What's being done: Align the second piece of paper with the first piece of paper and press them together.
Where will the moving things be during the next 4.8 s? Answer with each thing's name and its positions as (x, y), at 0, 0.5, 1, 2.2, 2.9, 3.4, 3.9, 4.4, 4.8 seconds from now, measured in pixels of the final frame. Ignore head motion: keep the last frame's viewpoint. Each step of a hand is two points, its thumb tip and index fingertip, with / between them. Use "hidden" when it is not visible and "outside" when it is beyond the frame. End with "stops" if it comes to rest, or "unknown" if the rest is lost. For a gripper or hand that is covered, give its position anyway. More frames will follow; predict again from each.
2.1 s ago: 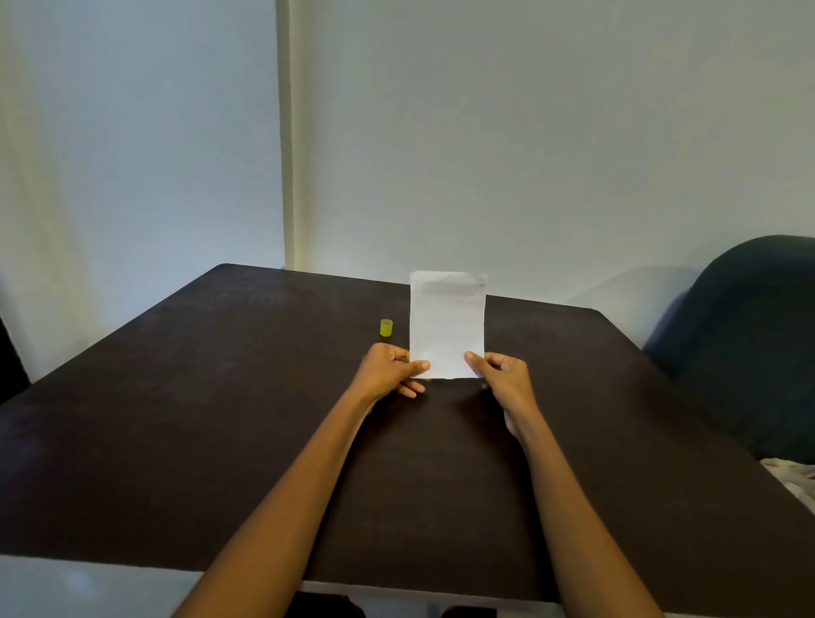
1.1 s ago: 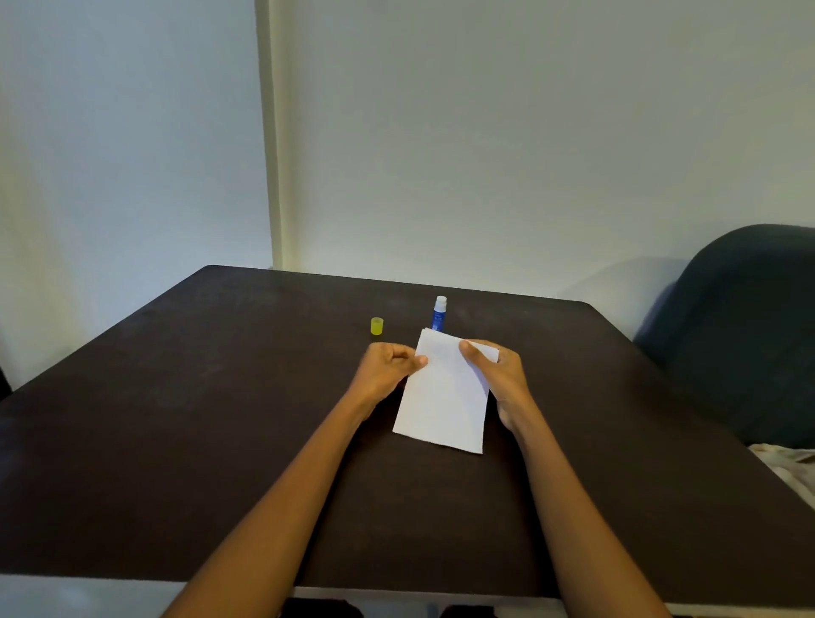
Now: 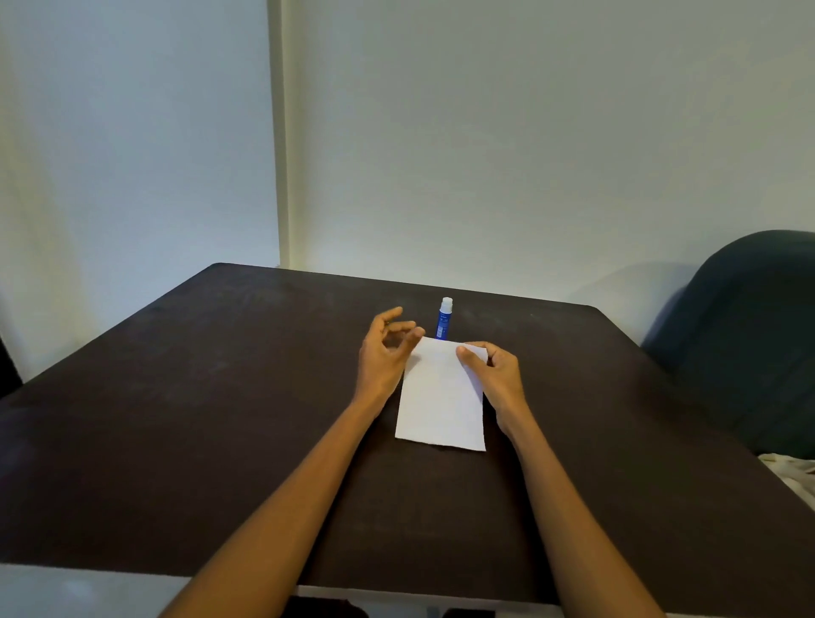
white paper sheets (glued pair): (443, 394) (455, 397) (451, 393) (472, 363) (460, 385) (472, 372) (458, 374) (438, 359) (425, 347)
left hand: (422, 328)/(405, 311) (422, 345)/(421, 348) (417, 346)/(417, 345) (426, 348)/(429, 348) (426, 339)/(416, 336) (432, 347)/(430, 348) (422, 345)/(417, 340) (409, 326)/(407, 330) (405, 333)/(403, 337)
right hand: (457, 346)/(458, 345) (456, 345)/(459, 345) (481, 333)/(464, 350) (503, 308)/(499, 317) (433, 344)/(435, 339) (450, 320)/(450, 325) (478, 320)/(474, 335) (460, 337)/(460, 362) (448, 345)/(450, 366)

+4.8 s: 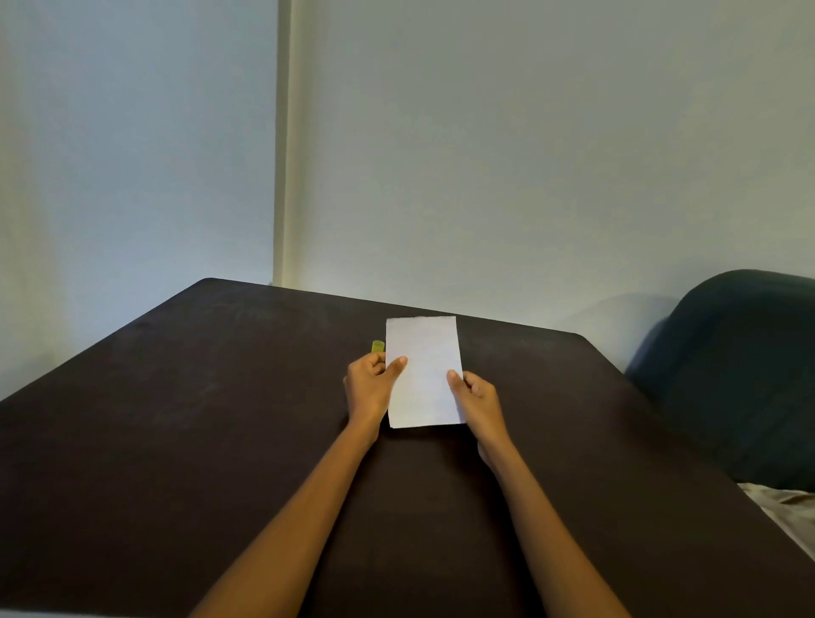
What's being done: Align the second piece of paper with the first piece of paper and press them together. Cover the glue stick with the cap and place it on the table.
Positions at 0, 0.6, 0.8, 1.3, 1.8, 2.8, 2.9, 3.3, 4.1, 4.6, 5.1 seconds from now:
white paper sheets (glued pair): (424, 372) (429, 361) (430, 358) (455, 377) (442, 384) (514, 406) (514, 407) (506, 392) stops
blue glue stick: (443, 341) (443, 341) (443, 341) (443, 341) (443, 341) (443, 341) (443, 341) (443, 341) (419, 339) (409, 343) (414, 351)
left hand: (404, 357)/(402, 362) (418, 371)/(402, 351) (415, 364)/(405, 362) (432, 378)/(429, 384) (414, 364)/(408, 388) (502, 408)/(491, 383) (502, 409)/(491, 382) (452, 365)/(450, 349) (416, 344)/(420, 339) (411, 341)/(421, 341) (418, 349)/(426, 340)
right hand: (446, 371)/(447, 392) (442, 371)/(446, 382) (439, 378)/(442, 392) (466, 365)/(462, 371) (464, 375)/(454, 370) (509, 395)/(510, 378) (521, 397)/(522, 380) (481, 370)/(491, 350) (405, 355)/(400, 352) (404, 368)/(394, 369) (403, 375)/(412, 372)

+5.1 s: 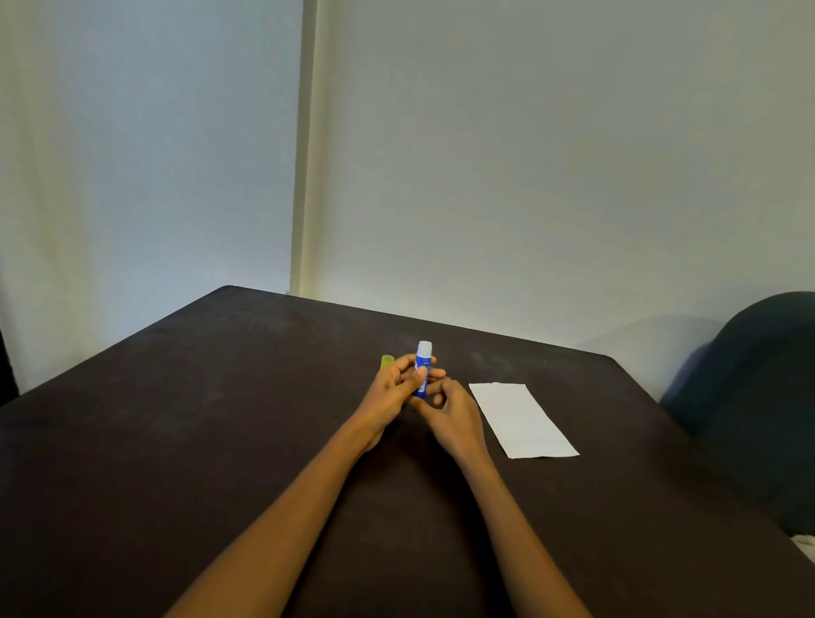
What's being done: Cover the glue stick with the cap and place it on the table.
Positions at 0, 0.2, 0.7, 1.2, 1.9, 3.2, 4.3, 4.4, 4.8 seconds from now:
blue glue stick: (422, 370) (418, 365) (417, 364) (417, 366) (421, 367) (422, 369) (373, 356) (395, 370) (415, 390)
yellow glue stick cap: (387, 361) (387, 361) (387, 361) (387, 361) (387, 361) (387, 361) (434, 350) (439, 349) (437, 360)
left hand: (426, 367)/(435, 358) (422, 363)/(431, 353) (424, 364)/(431, 352) (423, 364)/(429, 353) (427, 365)/(430, 351) (429, 372)/(431, 352) (391, 359)/(383, 346) (410, 367)/(406, 353) (429, 384)/(434, 372)
right hand: (410, 394)/(420, 391) (407, 391)/(401, 387) (410, 390)/(404, 392) (410, 390)/(409, 396) (409, 393)/(405, 387) (422, 391)/(422, 381) (421, 354)/(427, 355) (437, 346)/(444, 339) (436, 357)/(435, 350)

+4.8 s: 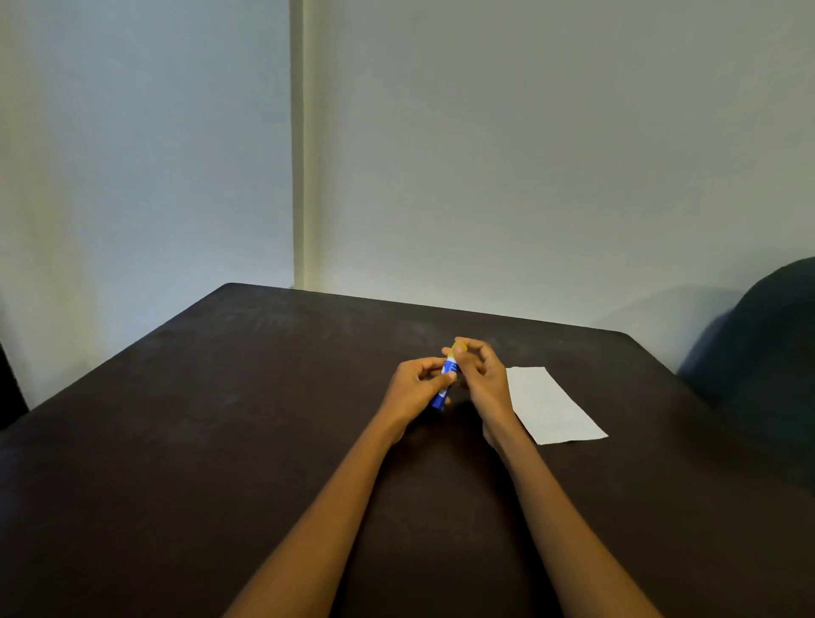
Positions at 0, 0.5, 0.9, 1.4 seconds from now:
blue glue stick: (444, 382) (440, 378) (443, 381) (432, 369)
yellow glue stick cap: (458, 348) (452, 354) (457, 356) (432, 348)
left hand: (451, 373)/(455, 360) (448, 369)/(454, 359) (450, 371)/(455, 361) (430, 374)/(438, 353)
right hand: (457, 345)/(455, 338) (418, 407)/(447, 337) (424, 402)/(450, 345) (432, 387)/(431, 360)

